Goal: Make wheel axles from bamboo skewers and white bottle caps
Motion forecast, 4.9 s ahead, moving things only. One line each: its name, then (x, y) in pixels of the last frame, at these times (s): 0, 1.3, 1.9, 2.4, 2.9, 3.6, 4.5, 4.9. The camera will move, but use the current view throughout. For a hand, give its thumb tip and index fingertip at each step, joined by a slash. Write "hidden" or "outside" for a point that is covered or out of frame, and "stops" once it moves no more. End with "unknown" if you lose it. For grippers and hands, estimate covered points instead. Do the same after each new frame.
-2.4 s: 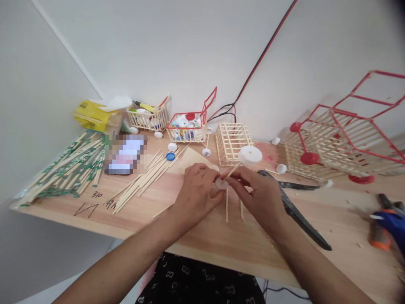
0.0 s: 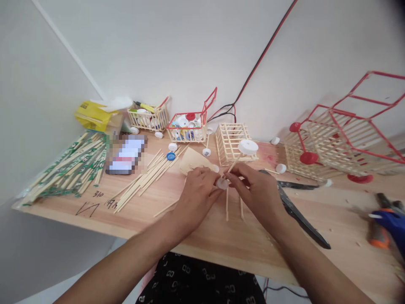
bamboo skewer with white cap wheel: (244, 150) (252, 153) (251, 153) (252, 153) (251, 154) (251, 154) (248, 156) (248, 156)

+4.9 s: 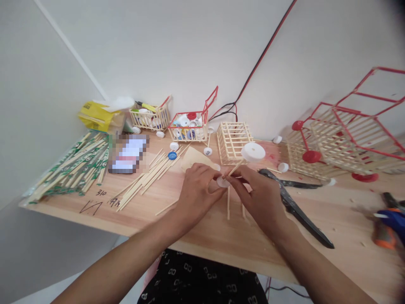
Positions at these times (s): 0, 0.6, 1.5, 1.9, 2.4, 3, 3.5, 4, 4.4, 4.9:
bamboo skewer with white cap wheel: (249, 155) (250, 155) (249, 155) (248, 155) (263, 139) (250, 135) (253, 142) (250, 145) stops
white bottle cap: (223, 182) (223, 183) (223, 183) (223, 182) (231, 171) (226, 162) (227, 167) stops
left hand: (228, 186)/(223, 179) (228, 186)/(223, 179) (228, 186)/(224, 179) (228, 186)/(223, 180) (234, 176)/(231, 170) (229, 168)/(226, 161) (230, 172)/(227, 163) stops
right hand: (229, 178)/(228, 180) (230, 178)/(229, 180) (230, 178)/(228, 180) (230, 178)/(228, 181) (239, 165)/(238, 171) (232, 157)/(231, 161) (234, 162)/(232, 164) (234, 163)/(232, 166) stops

